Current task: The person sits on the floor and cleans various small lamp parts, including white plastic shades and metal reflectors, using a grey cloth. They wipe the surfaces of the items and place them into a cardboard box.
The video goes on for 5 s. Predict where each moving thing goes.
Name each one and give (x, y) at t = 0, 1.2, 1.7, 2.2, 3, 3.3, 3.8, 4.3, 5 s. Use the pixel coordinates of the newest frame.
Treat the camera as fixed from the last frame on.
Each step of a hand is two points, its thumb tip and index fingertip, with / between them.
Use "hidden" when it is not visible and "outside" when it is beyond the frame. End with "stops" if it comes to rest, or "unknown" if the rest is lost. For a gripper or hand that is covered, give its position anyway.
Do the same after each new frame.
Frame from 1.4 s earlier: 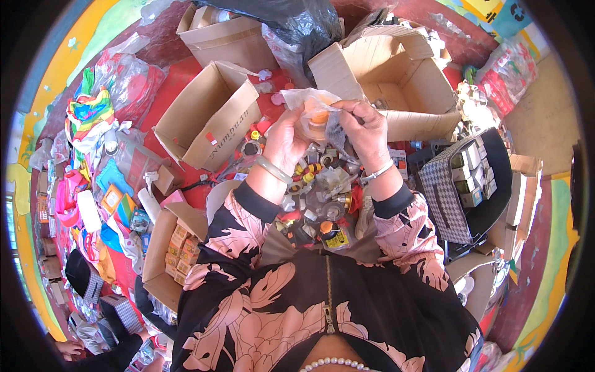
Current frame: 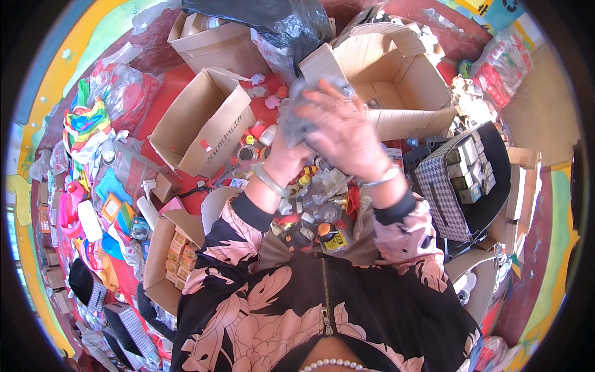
grey cloth: (303, 110) (289, 109) (275, 132) (293, 106) (337, 112) (338, 105) (338, 112) (325, 131) (356, 127)
lamp part in clear plastic bag: hidden (273, 113) (272, 107) (286, 111) (311, 120) (314, 120) (306, 105) (316, 141) (191, 103)
left hand: (317, 145)/(308, 105) (272, 113)/(283, 98) (257, 109)/(270, 100) (322, 122)/(311, 104) (311, 131)/(304, 100) (314, 129)/(311, 100) (317, 120)/(309, 98) (327, 160)/(322, 119) (196, 111)/(192, 95)
right hand: (317, 130)/(308, 111) (303, 125)/(300, 100) (294, 147)/(281, 138) (306, 124)/(309, 94) (337, 109)/(336, 90) (335, 102)/(333, 99) (338, 110)/(334, 104) (329, 140)/(321, 109) (371, 99)/(356, 105)

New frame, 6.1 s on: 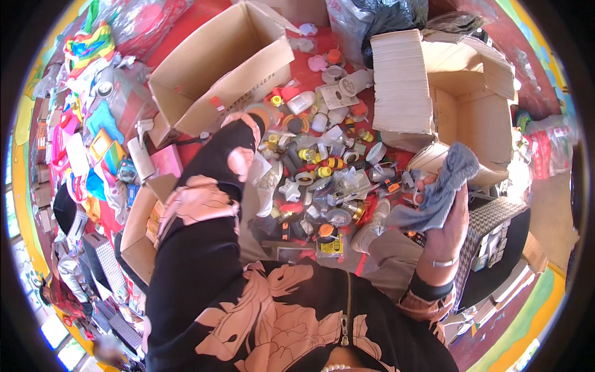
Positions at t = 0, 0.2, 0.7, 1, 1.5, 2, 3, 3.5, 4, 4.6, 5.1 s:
grey cloth: (441, 191) (443, 203) (433, 197) (443, 193) (439, 213) (372, 202) (404, 232) (378, 270) (370, 177) (471, 179) (456, 173)
white downlight with dark grey back: (259, 115) (259, 115) (279, 113) (323, 99) (421, 240) (368, 203) (424, 274) (438, 260) (449, 255) (461, 249) (444, 228)
left hand: (282, 114)/(274, 111) (280, 116)/(264, 108) (279, 115)/(271, 109) (305, 101)/(308, 90) (391, 159)/(408, 156) (368, 149)/(394, 138) (372, 145)/(408, 153) (383, 155)/(407, 164) (366, 148)/(397, 136) (395, 162)/(393, 198) (393, 174)/(410, 157)
right hand: (464, 182)/(443, 174) (463, 191)/(443, 183) (452, 187)/(431, 180) (471, 184)/(448, 170) (462, 207)/(487, 175) (374, 216)/(389, 198) (423, 210)/(430, 204) (395, 249)/(404, 244) (366, 191)/(397, 149) (465, 191)/(481, 178) (459, 175)/(462, 161)

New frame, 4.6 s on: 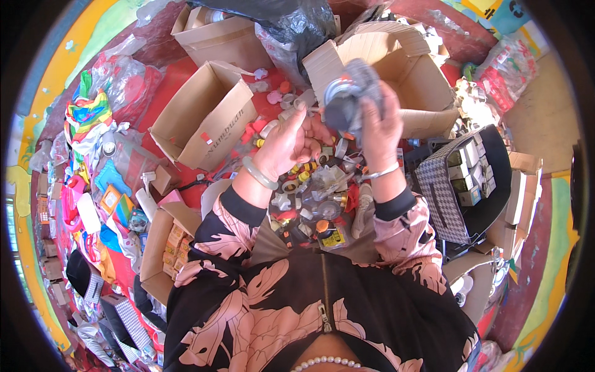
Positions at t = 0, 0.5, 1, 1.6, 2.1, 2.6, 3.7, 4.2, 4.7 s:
grey cloth: (361, 91) (361, 101) (377, 105) (326, 121) (332, 133) (362, 103) (352, 125) (376, 105) (344, 138)
white downlight with dark grey back: (341, 104) (337, 109) (323, 120) (327, 157) (331, 163) (335, 108) (347, 92) (296, 83) (324, 115)
left hand: (306, 106)/(322, 131) (315, 118)/(324, 106) (300, 107)/(313, 105) (315, 130)/(316, 134) (323, 143)/(324, 145) (316, 123)/(323, 114) (327, 128)/(331, 118) (273, 99)/(285, 86) (299, 107)/(309, 103)
right hand: (363, 100)/(367, 86) (362, 99)/(361, 92) (397, 95)/(379, 95) (338, 134)/(331, 115) (345, 144)/(336, 124) (366, 106)/(364, 92) (368, 106)/(363, 93) (391, 99)/(384, 89) (345, 125)/(338, 115)

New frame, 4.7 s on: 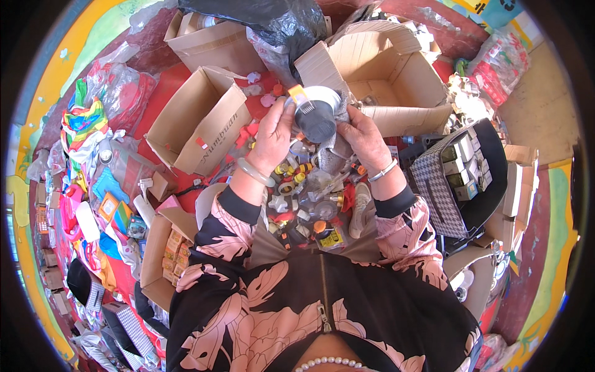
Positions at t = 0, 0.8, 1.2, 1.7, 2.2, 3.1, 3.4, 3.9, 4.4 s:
grey cloth: (337, 138) (323, 139) (371, 117) (376, 125) (379, 130) (380, 129) (382, 130) (375, 136) (407, 108)
white downlight with dark grey back: (315, 115) (298, 107) (189, 91) (188, 135) (198, 120) hidden hidden hidden hidden
white downlight with orange back: (278, 89) (278, 89) (278, 89) (278, 89) (278, 89) (278, 91) (281, 101) (303, 133) (295, 129)
left hand: (291, 109)/(301, 105) (277, 109)/(286, 98) (176, 97)/(182, 94) (182, 137)/(180, 143) (233, 89)/(232, 91) (280, 98)/(275, 90) (285, 105)/(282, 100) (310, 141)/(304, 132) (277, 136)/(287, 122)
right hand: (337, 125)/(330, 115) (335, 116)/(327, 115) (384, 102)/(376, 99) (389, 109)/(382, 105) (394, 113)/(383, 111) (388, 116)/(380, 121) (389, 117)/(381, 122) (385, 123)/(376, 121) (428, 105)/(412, 88)

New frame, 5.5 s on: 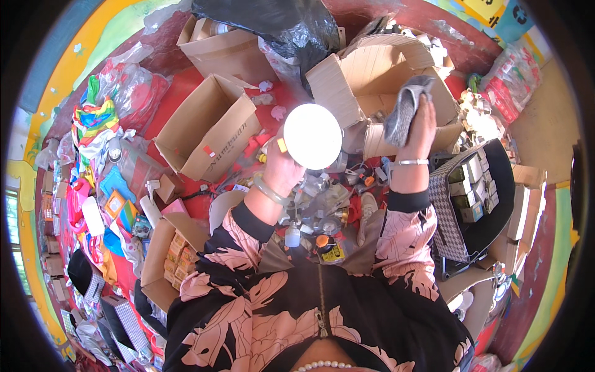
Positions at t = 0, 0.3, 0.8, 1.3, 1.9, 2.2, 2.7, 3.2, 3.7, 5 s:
grey cloth: (405, 110) (285, 119) (350, 148) (383, 118) (369, 134) (286, 142) (375, 118) (344, 109) (343, 123) (330, 121)
white downlight with orange back: (311, 137) (294, 135) (305, 123) (277, 118) (297, 132) (290, 155) (307, 138) (320, 120) (315, 139) (314, 151)
left hand: (294, 128)/(303, 122) (282, 119)/(293, 115) (280, 119)/(294, 120) (258, 114)/(271, 103) (283, 121)/(295, 112) (288, 130)/(301, 110) (283, 125)/(298, 130) (313, 137)/(304, 126) (290, 121)/(301, 126) (290, 127)/(298, 136)
right hand: (425, 96)/(419, 89) (306, 130)/(295, 111) (361, 105)/(350, 102) (392, 97)/(378, 93) (401, 95)/(393, 80) (297, 164)/(290, 125) (394, 98)/(376, 93) (348, 115)/(345, 106) (342, 128)/(336, 116) (330, 130)/(320, 123)

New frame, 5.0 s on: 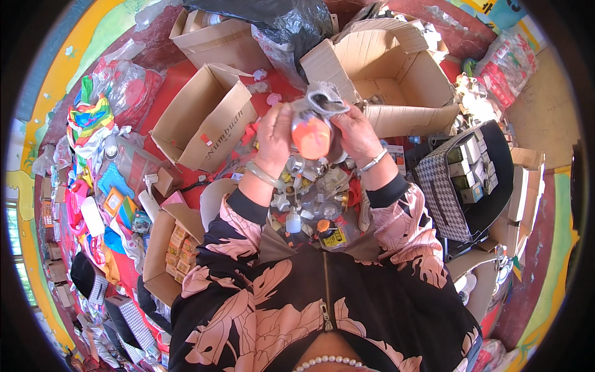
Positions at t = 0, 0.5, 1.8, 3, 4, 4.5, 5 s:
grey cloth: (325, 100) (342, 102) (346, 113) (341, 120) (355, 104) (322, 134) (312, 129)
white downlight with orange back: (311, 130) (306, 110) (313, 100) (313, 139) (304, 140) (313, 162) (301, 137)
left hand: (286, 107)/(295, 116) (276, 100)/(293, 102) (289, 108)/(291, 100) (294, 110)/(301, 122) (295, 122)/(294, 121) (310, 134)/(307, 134) (296, 120)/(294, 124)
right hand: (326, 108)/(316, 103) (329, 114)/(323, 103) (349, 104)/(344, 90) (336, 124)/(328, 111) (352, 112)/(352, 93) (328, 138)/(320, 123) (318, 137)/(316, 108)

